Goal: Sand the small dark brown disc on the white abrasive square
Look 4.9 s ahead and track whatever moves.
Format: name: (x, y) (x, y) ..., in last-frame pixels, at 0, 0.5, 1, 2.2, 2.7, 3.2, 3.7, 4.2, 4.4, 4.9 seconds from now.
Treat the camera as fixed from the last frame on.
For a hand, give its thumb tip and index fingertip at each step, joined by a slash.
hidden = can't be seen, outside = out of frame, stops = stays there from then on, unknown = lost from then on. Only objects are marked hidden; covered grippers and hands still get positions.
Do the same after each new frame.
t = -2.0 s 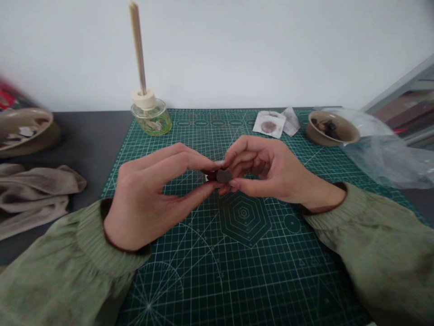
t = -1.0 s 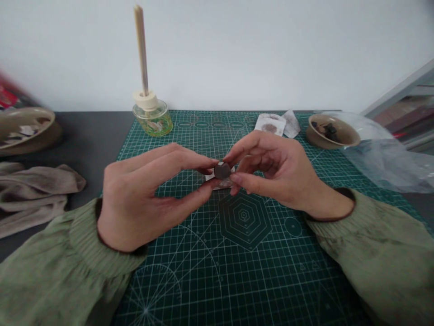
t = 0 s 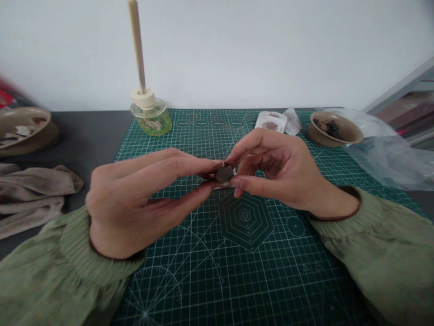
small dark brown disc: (224, 174) (225, 174) (225, 174) (225, 175) (225, 175) (225, 175) (225, 174) (225, 175) (225, 175) (232, 168)
right hand: (226, 203)/(227, 168) (226, 203)/(229, 169) (224, 203)/(227, 168) (224, 199)/(230, 168) (224, 200)/(231, 169) (224, 201)/(231, 169) (224, 202)/(227, 169) (225, 203)/(226, 170) (227, 204)/(226, 169) (227, 178)/(228, 170)

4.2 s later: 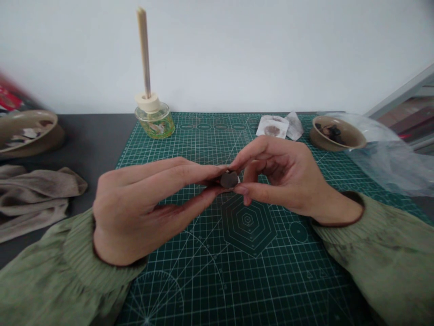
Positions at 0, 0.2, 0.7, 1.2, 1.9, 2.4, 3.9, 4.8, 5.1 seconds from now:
small dark brown disc: (229, 180) (229, 180) (234, 172) (228, 179) (223, 180) (232, 177) (227, 178) stops
left hand: (214, 181)/(229, 178) (216, 182)/(228, 178) (212, 186)/(223, 170) (214, 190)/(226, 176) (217, 189)/(223, 175) (217, 190)/(223, 176) (221, 178)/(221, 174) stops
right hand: (229, 208)/(230, 175) (231, 209)/(230, 174) (229, 181)/(231, 174) (229, 182)/(227, 178) (226, 183)/(225, 181) (225, 183)/(226, 180) (227, 210)/(230, 170) stops

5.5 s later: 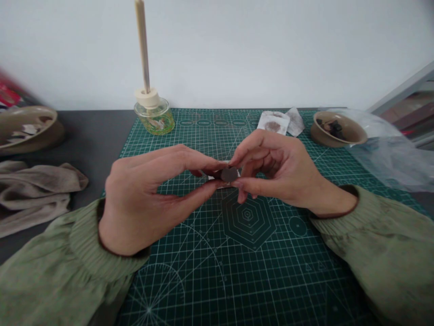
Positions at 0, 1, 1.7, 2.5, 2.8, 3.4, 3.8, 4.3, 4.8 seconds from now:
left hand: (222, 175)/(225, 171) (224, 180)/(229, 172) (231, 184)/(226, 172) (228, 191)/(225, 175) (228, 189)/(225, 175) (230, 187)/(225, 177) (229, 193)/(225, 176) stops
right hand: (227, 203)/(236, 168) (228, 205)/(237, 170) (225, 204)/(232, 174) (225, 206)/(229, 173) (226, 209)/(231, 175) (227, 207)/(231, 176) (225, 209)/(232, 175) stops

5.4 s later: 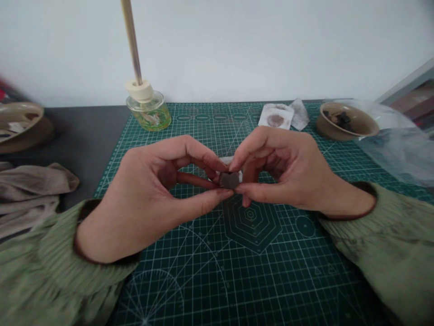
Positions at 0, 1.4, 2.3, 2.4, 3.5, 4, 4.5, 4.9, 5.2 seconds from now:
small dark brown disc: (229, 180) (227, 176) (232, 170) (231, 170) (231, 171) (230, 175) (224, 173) (224, 177) (228, 165)
left hand: (234, 194)/(228, 176) (232, 186)/(220, 173) (216, 183)/(223, 171) (217, 183)/(223, 171) (213, 183)/(218, 173) (215, 183)/(220, 175) (215, 183)/(220, 174) (213, 185)/(218, 173) (221, 171)/(226, 163)
right hand: (228, 208)/(234, 173) (227, 200)/(226, 173) (228, 175)/(230, 169) (229, 174)/(230, 169) (226, 176)/(226, 174) (224, 177)/(224, 174) (223, 177)/(226, 174) (224, 184)/(225, 180) (224, 196)/(229, 163)

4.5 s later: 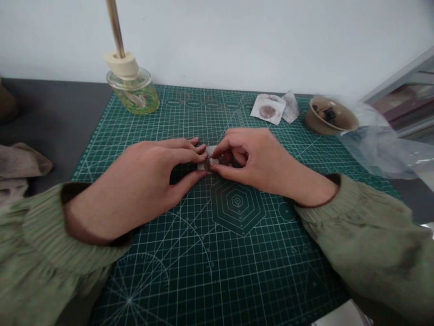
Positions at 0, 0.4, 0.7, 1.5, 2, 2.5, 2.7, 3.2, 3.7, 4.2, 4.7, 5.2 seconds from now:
small dark brown disc: (214, 162) (214, 166) (219, 152) (216, 159) (220, 161) (221, 162) (221, 161) (223, 162) (223, 162) (222, 164) stops
left hand: (205, 172)/(211, 163) (203, 174)/(209, 163) (211, 158)/(216, 150) (208, 163)/(218, 165) (209, 163)/(218, 158) (213, 162)/(221, 159) (213, 161)/(217, 155) (215, 165)/(227, 156) (217, 162)/(219, 155) (216, 175)/(219, 159) (216, 175)/(219, 161) (219, 175)/(218, 161)
right hand: (214, 166)/(216, 163) (214, 172)/(216, 169) (212, 181)/(219, 150) (202, 191)/(217, 151) (206, 189)/(213, 147) (219, 186)/(220, 148) (220, 198)/(226, 149) (220, 199)/(232, 149) (218, 197)/(229, 153) (219, 200)/(225, 155) stops

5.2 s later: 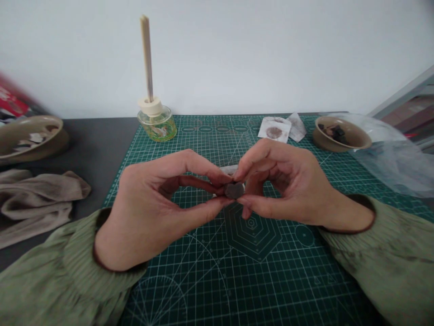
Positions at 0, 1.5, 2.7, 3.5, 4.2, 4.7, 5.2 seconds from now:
small dark brown disc: (235, 190) (234, 190) (233, 188) (239, 175) (231, 180) stops
left hand: (232, 198)/(232, 188) (232, 197)/(231, 185) (227, 195)/(230, 184) (218, 192)/(225, 182) stops
right hand: (233, 223)/(235, 181) (234, 224)/(237, 185) (232, 222)/(234, 181) (238, 183)/(234, 179) (230, 185)/(228, 182) (227, 187)/(227, 183) (231, 185)/(228, 183)

